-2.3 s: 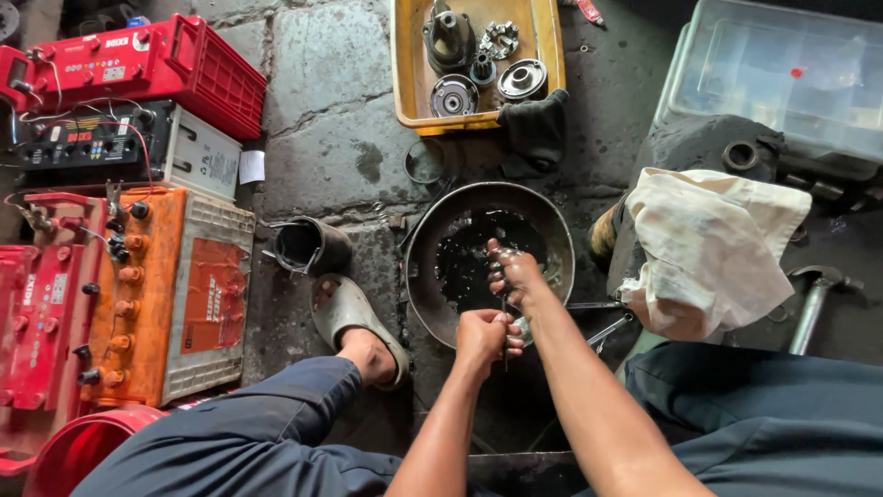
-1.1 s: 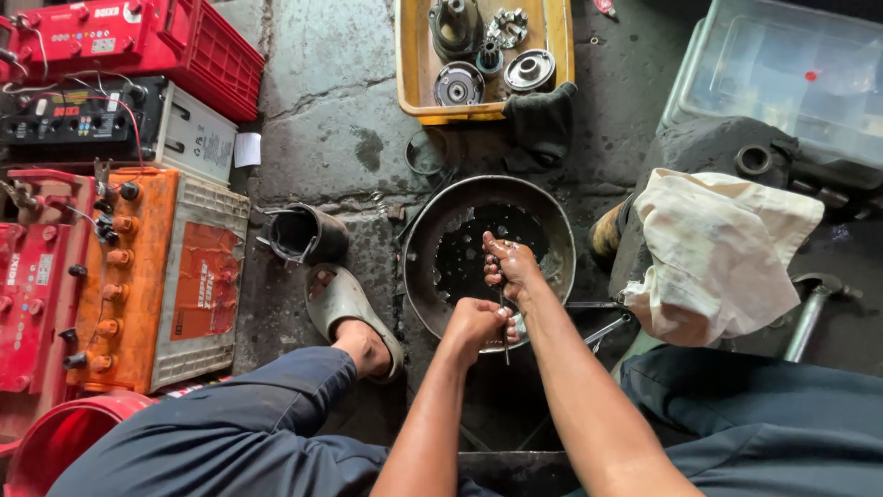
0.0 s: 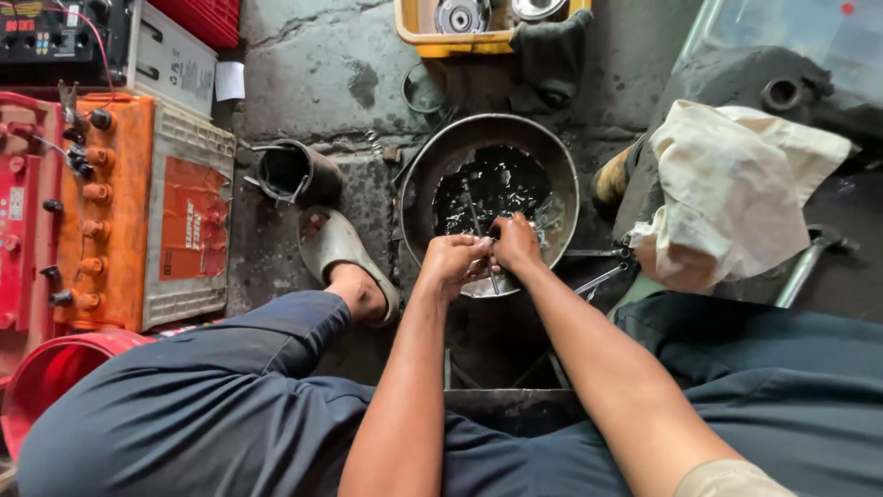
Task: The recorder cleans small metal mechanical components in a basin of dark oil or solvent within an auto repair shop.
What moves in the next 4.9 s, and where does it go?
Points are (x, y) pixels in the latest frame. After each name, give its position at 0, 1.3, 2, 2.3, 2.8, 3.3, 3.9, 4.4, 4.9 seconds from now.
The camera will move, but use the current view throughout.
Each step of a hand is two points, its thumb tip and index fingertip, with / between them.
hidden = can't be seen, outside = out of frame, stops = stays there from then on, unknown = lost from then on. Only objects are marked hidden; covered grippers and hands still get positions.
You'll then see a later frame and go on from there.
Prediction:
long thin metal bolt: (481, 244) (440, 193) (439, 144) (456, 134) (462, 149) hidden hidden (487, 172) (496, 208)
small dark oily scrubbing wad: (495, 235) (484, 216) (510, 232) (508, 235) (507, 239) (502, 242) (510, 239) stops
left hand: (489, 241)/(489, 245) (408, 157)/(415, 160) (441, 143)/(431, 122) (457, 142)/(445, 110) (474, 143)/(423, 97) (477, 145)/(450, 112) (508, 161)/(505, 148) (497, 166)/(487, 148) (476, 169)/(461, 167)
right hand: (493, 239)/(494, 228) (477, 226)/(473, 218) (496, 229)/(500, 225) (494, 231)/(498, 225) (492, 233)/(496, 228) (491, 229)/(487, 216) (506, 214)/(498, 219) (505, 246)/(517, 215) (510, 236)/(511, 227)

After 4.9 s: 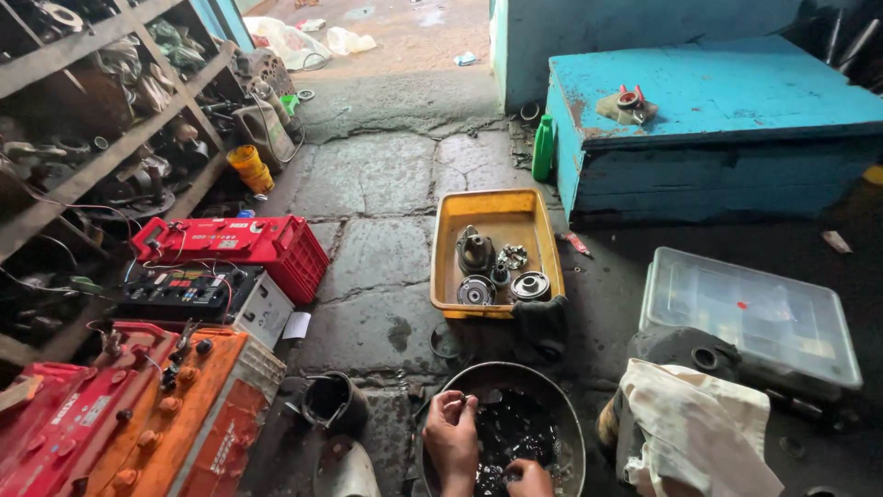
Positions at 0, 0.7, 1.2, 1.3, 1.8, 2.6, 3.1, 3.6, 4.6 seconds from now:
long thin metal bolt: (491, 436) (501, 471) (501, 478) (501, 479) (501, 486) (513, 478) (509, 471) (490, 468) (495, 479)
small dark oily scrubbing wad: (512, 476) (517, 457) (501, 455) (504, 449) (503, 457) (503, 438) (492, 435) (492, 446) (498, 448)
left hand: (473, 398)/(461, 396) (497, 489)/(494, 489) unknown
right hand: (509, 475)/(510, 465) (522, 434)/(512, 439) (489, 453)/(502, 458) (493, 450)/(504, 455) (507, 437)/(503, 450) (504, 422)/(496, 421) (491, 414)/(486, 417) (487, 427)/(485, 430) (489, 424)/(484, 424)

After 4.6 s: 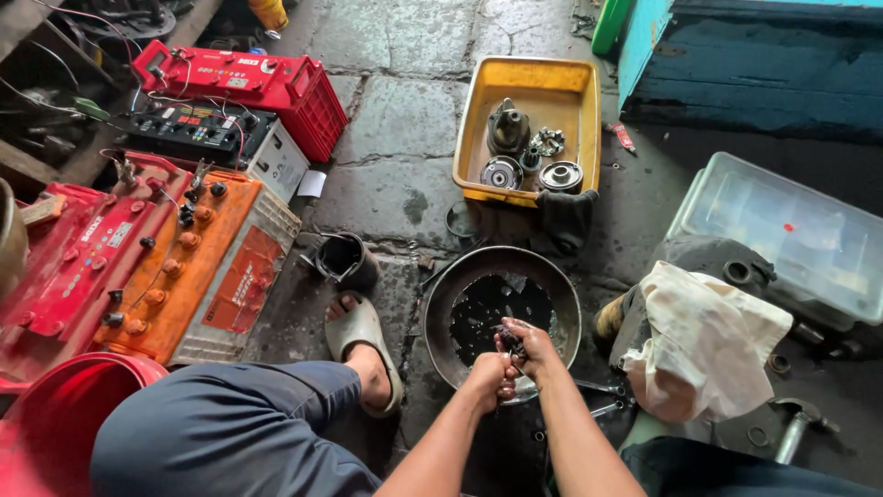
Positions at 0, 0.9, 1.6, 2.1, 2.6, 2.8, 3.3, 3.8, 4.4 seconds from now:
long thin metal bolt: (504, 370) (481, 348) (481, 344) (483, 336) (509, 350) (510, 351) (508, 373) (515, 361) (507, 366)
small dark oily scrubbing wad: (512, 344) (512, 340) (504, 352) (515, 344) (521, 331) stops
left hand: (509, 359)/(514, 364) (484, 351)/(477, 352) (485, 348)/(479, 349) (486, 344)/(480, 345) (512, 355)/(504, 350) (514, 355)/(506, 354) (524, 361)/(516, 368) (522, 364)/(510, 370) (514, 365)/(506, 367)
right hand: (508, 322)/(503, 321) (521, 337)/(527, 327) (504, 333)/(503, 333) (518, 328)/(508, 317) (538, 298)/(521, 311) (538, 295)/(523, 313) (535, 287)/(523, 310) (529, 288)/(519, 312) (526, 290)/(518, 312)

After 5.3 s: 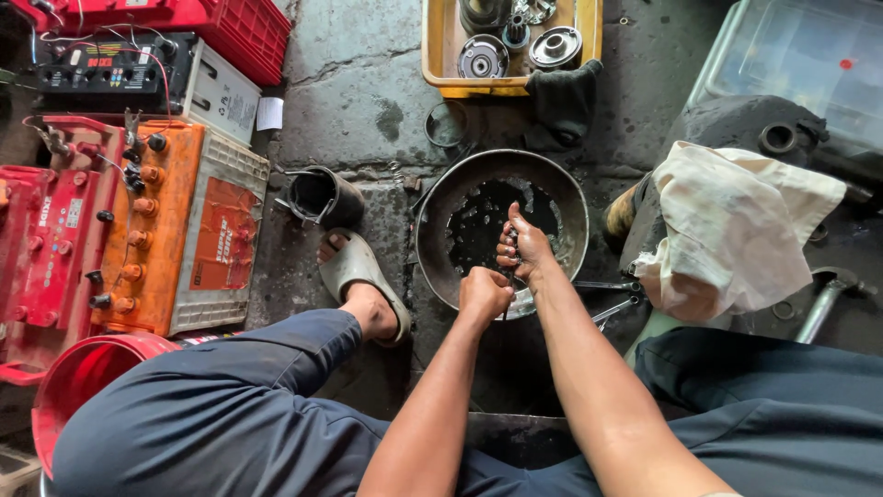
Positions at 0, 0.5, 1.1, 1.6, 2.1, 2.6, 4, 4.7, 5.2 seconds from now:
long thin metal bolt: (508, 290) (510, 288) (506, 289) (507, 279) (508, 278) (496, 270) hidden hidden (515, 283)
small dark oily scrubbing wad: (512, 242) (513, 243) (513, 239) (527, 236) (519, 258) (500, 246) (531, 256) (519, 259) (509, 261)
left hand: (513, 292)/(505, 287) (513, 292)/(506, 287) (517, 285)/(509, 284) (510, 280)/(512, 281) (511, 275)/(511, 269) (488, 245)/(490, 263) (528, 279)/(523, 281) (528, 280)/(521, 282) (510, 279)/(509, 283)
right hand: (515, 203)/(511, 230) (516, 203)/(512, 229) (515, 204)/(511, 227) (519, 237)/(524, 225) (515, 242)/(516, 234) (500, 236)/(496, 237) (530, 242)/(530, 257) (530, 246)/(540, 259) (495, 248)/(507, 262)

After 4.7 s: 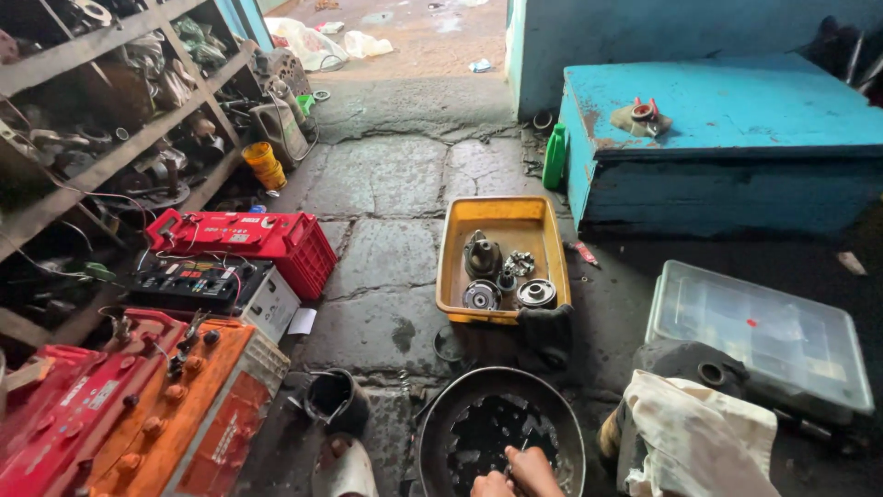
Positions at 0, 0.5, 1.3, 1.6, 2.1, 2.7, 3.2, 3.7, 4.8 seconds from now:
long thin metal bolt: hidden (499, 475) (466, 418) (470, 429) (465, 431) (489, 426) (498, 468) (461, 424) hidden
small dark oily scrubbing wad: (501, 453) (492, 454) (504, 433) (501, 458) (503, 453) (502, 436) (509, 429) (486, 423) (514, 423)
left hand: (510, 480)/(502, 483) (495, 469)/(493, 475) (473, 432)/(479, 432) (469, 420)/(472, 425) (470, 421)/(474, 426) (478, 449)/(470, 438) (497, 477)/(501, 476) (458, 421)/(456, 404) (482, 368)/(483, 356)
right hand: (510, 444)/(520, 460) (479, 438)/(490, 454) (496, 428)/(496, 432) (504, 468)/(501, 447) (492, 440)/(490, 425) (495, 413)/(497, 420) (503, 402)/(500, 413) (470, 436)/(473, 428) (499, 426)/(509, 422)

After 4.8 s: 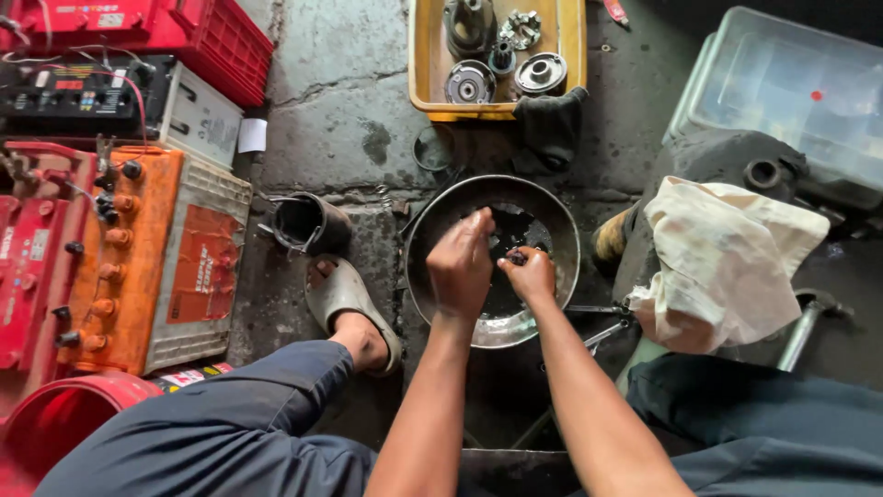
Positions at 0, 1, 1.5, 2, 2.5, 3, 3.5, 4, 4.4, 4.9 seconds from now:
small dark oily scrubbing wad: (516, 258) (497, 240) (503, 244) (515, 253) (505, 271) (494, 270) (477, 281) (485, 275) (488, 271) (526, 269)
long thin metal bolt: (413, 221) hidden hidden (420, 164) (453, 252) (490, 292) (491, 333) (493, 335) (494, 336) (481, 314)
left hand: (477, 226)/(477, 212) (439, 107)/(426, 106) (420, 211)/(418, 208) (412, 192)/(418, 192) (468, 267)/(465, 247) (493, 280)/(498, 272) (495, 274)/(497, 266) (502, 277)/(502, 268) (502, 276)/(504, 269) (496, 273)/(504, 276)
right hand: (500, 263)/(511, 257) (481, 237)/(491, 234) (485, 241)/(493, 240) (500, 268)/(504, 243) (501, 241)/(499, 253) (479, 281)/(476, 281) (460, 295)/(459, 293) (465, 288)/(463, 287) (467, 284)/(467, 284) (505, 269)/(513, 273)

